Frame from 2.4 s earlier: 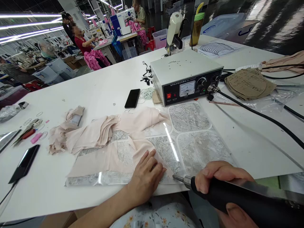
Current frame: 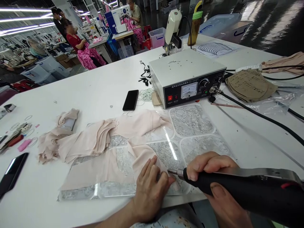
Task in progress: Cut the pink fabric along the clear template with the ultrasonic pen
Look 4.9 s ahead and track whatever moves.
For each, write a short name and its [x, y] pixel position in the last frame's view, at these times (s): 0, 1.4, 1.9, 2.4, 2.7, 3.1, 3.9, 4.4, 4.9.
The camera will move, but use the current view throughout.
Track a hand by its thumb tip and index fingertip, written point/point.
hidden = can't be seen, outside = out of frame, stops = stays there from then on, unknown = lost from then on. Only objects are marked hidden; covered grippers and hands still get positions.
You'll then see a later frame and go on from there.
black ultrasonic cutting pen: [242, 188] [222, 174] [218, 173] [220, 170] [218, 169] [219, 169] [220, 168] [217, 171] [217, 171]
left hand: [170, 177]/[166, 180] [170, 177]/[165, 181] [170, 178]/[165, 180] [170, 177]/[166, 173] [170, 177]/[165, 174] [170, 177]/[165, 172] [169, 176]/[162, 169] stops
right hand: [211, 182]/[209, 174] [198, 168]/[196, 161] [196, 167]/[196, 160] [195, 162]/[194, 154] [194, 161]/[193, 153] [193, 159]/[193, 154] [195, 159]/[194, 152] [194, 164]/[193, 155] [196, 163]/[194, 154]

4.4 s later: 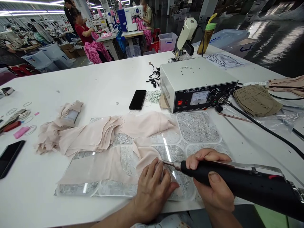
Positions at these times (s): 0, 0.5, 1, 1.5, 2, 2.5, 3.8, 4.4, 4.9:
black ultrasonic cutting pen: [237, 181] [237, 181] [234, 180] [234, 181] [239, 183] outside outside outside outside
pale pink fabric piece: [121, 172] [121, 173] [121, 172] [121, 173] [120, 174] [116, 166] [141, 185] [143, 180] [144, 180]
left hand: [176, 181]/[168, 172] [176, 182]/[169, 174] [175, 182]/[168, 173] [176, 182]/[169, 173] [178, 183]/[169, 173] [153, 159]/[159, 157] [168, 168]/[170, 168] [179, 167]/[180, 168] [180, 167]/[182, 167]
right hand: [211, 171]/[209, 162] [213, 170]/[211, 161] [209, 170]/[208, 162] [210, 173]/[209, 164] [210, 170]/[210, 163] [240, 216]/[234, 204] outside outside/[295, 225] outside/[300, 225]

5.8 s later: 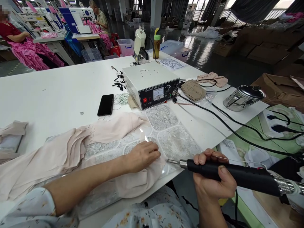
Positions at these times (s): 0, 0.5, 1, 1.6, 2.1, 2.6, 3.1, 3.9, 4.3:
left hand: [157, 155]/[157, 158] [158, 160]/[160, 161] [158, 160]/[161, 161] [158, 159]/[160, 161] [159, 164]/[160, 169] [158, 164]/[159, 168] [158, 165]/[163, 167] stops
right hand: [219, 168]/[213, 156] [221, 171]/[215, 158] [221, 170]/[215, 159] [221, 171]/[216, 159] [221, 173]/[216, 161] [221, 173]/[216, 161] [223, 174]/[217, 160] [220, 169]/[217, 158] [222, 169]/[219, 158]

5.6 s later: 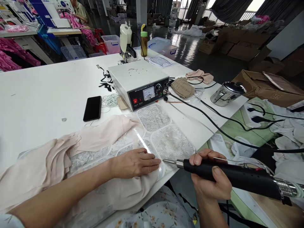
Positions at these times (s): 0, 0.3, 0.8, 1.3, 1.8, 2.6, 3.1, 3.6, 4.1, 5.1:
black ultrasonic cutting pen: [233, 176] [232, 178] [232, 178] [232, 178] [232, 177] [230, 176] [230, 176] [230, 177] [226, 177] [227, 179]
left hand: [150, 169]/[159, 168] [149, 169]/[160, 168] [148, 168]/[159, 167] [148, 170]/[159, 167] [148, 170]/[158, 168] [150, 172]/[156, 170] [150, 173]/[157, 170] [150, 173]/[157, 170] [150, 173]/[152, 174] [155, 169]/[158, 168]

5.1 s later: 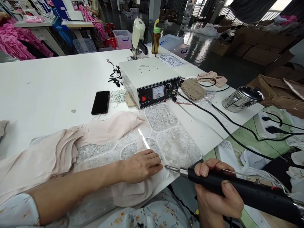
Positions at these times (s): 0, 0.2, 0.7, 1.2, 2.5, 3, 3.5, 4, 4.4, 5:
right hand: [226, 180]/[218, 168] [226, 182]/[218, 168] [226, 183]/[219, 170] [225, 183]/[219, 170] [226, 182]/[220, 168] [229, 184]/[222, 170] [226, 183]/[220, 169] [222, 179]/[217, 171] [221, 177]/[216, 169] [221, 176]/[217, 169]

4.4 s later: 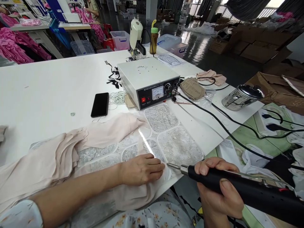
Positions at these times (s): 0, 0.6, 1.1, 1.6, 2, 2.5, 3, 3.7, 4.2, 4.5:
black ultrasonic cutting pen: [242, 188] [244, 188] [242, 185] [231, 185] [229, 186] [231, 185] [225, 180] [220, 177] [213, 175] [213, 177]
pale pink fabric piece: [124, 195] [124, 200] [129, 202] [127, 203] [129, 205] [130, 206] [129, 207] [143, 157] stops
left hand: [159, 175]/[161, 174] [160, 177]/[162, 174] [156, 178]/[163, 171] [157, 178]/[160, 172] [158, 173]/[162, 169] [158, 175]/[162, 170] [157, 177]/[162, 171] [155, 180]/[161, 171] stops
right hand: [224, 179]/[218, 170] [224, 177]/[220, 170] [226, 177]/[221, 171] [225, 179]/[220, 175] [226, 179]/[219, 176] [228, 177]/[221, 175] [213, 174]/[210, 170] [210, 174]/[206, 168] [200, 169]/[199, 164] [203, 172]/[202, 169]

